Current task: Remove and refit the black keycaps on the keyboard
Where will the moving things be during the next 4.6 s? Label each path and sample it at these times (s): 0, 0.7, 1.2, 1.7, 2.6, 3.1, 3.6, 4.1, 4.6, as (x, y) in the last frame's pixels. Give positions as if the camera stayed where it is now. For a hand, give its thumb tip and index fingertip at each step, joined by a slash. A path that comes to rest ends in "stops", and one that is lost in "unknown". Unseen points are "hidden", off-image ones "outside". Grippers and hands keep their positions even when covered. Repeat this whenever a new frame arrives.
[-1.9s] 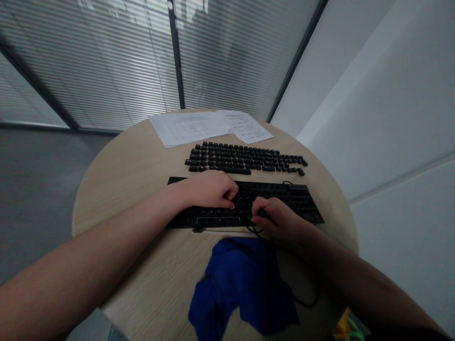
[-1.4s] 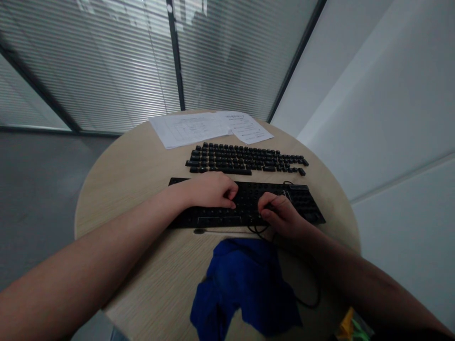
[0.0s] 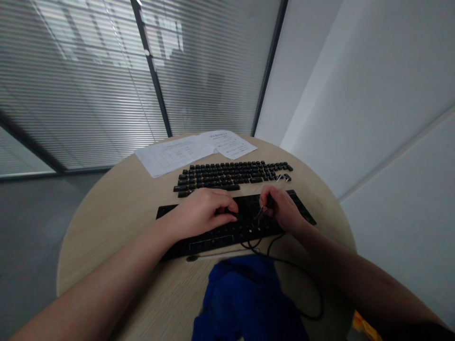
wire keycap puller: (269, 202) hidden hidden hidden hidden (278, 204) (270, 208) (266, 215) (265, 220)
black keycap: (255, 224) (247, 212) (249, 188) (242, 187) stops
left hand: (236, 218)/(237, 217) (243, 218)/(243, 218) (206, 189)/(205, 190) (196, 181)/(196, 184) (202, 186)/(200, 188) (220, 216)/(208, 219) (227, 229)/(215, 229) stops
right hand: (268, 187)/(264, 207) (247, 217)/(244, 214) (251, 191)/(252, 191) (246, 188)/(246, 187) (258, 171)/(251, 175) (284, 201)/(277, 203) (272, 198)/(268, 209) (265, 202)/(264, 214) (259, 217)/(261, 226)

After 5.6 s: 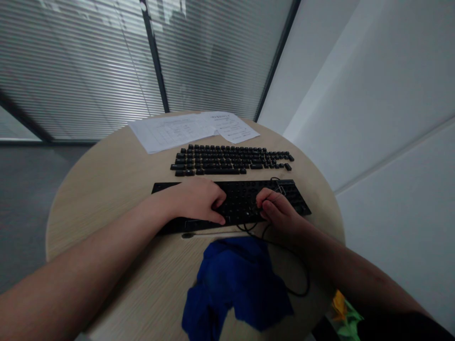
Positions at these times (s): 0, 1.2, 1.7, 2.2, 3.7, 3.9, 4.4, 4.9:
wire keycap puller: (264, 206) (272, 192) (288, 190) hidden hidden hidden hidden hidden
black keycap: (250, 214) (256, 209) (251, 202) (252, 204) (248, 173) (248, 173) (248, 172) (250, 170)
left hand: (221, 220)/(212, 211) (252, 212)/(255, 210) (247, 203)/(249, 202) (252, 207)/(248, 209) (231, 187)/(219, 189) stops
right hand: (262, 200)/(260, 208) (280, 174)/(272, 188) (290, 175)/(280, 190) (253, 209)/(249, 206) (251, 174)/(247, 169) stops

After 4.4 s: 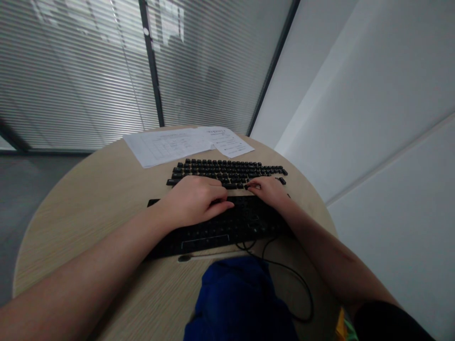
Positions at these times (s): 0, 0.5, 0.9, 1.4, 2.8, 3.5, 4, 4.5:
wire keycap puller: hidden hidden hidden (284, 197) (271, 215) (271, 216) (269, 214) (273, 223)
left hand: (232, 204)/(219, 206) (232, 204)/(221, 206) (227, 214)/(224, 210) (223, 228)/(232, 213) stops
right hand: (250, 188)/(248, 187) (248, 187)/(247, 184) (270, 173)/(260, 174) (291, 178)/(274, 194) (266, 210)/(266, 217) (262, 223)/(266, 227) (259, 218)/(264, 223) (262, 239)/(267, 240)

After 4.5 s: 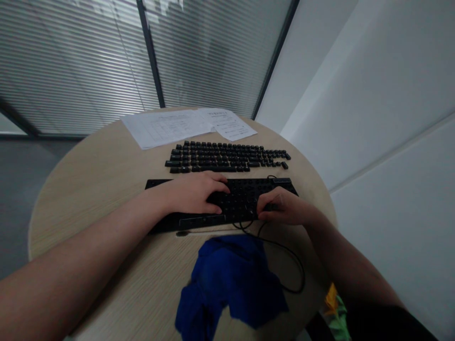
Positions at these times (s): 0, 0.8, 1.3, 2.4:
left hand: (219, 210)/(228, 193) (225, 227)/(239, 207) stops

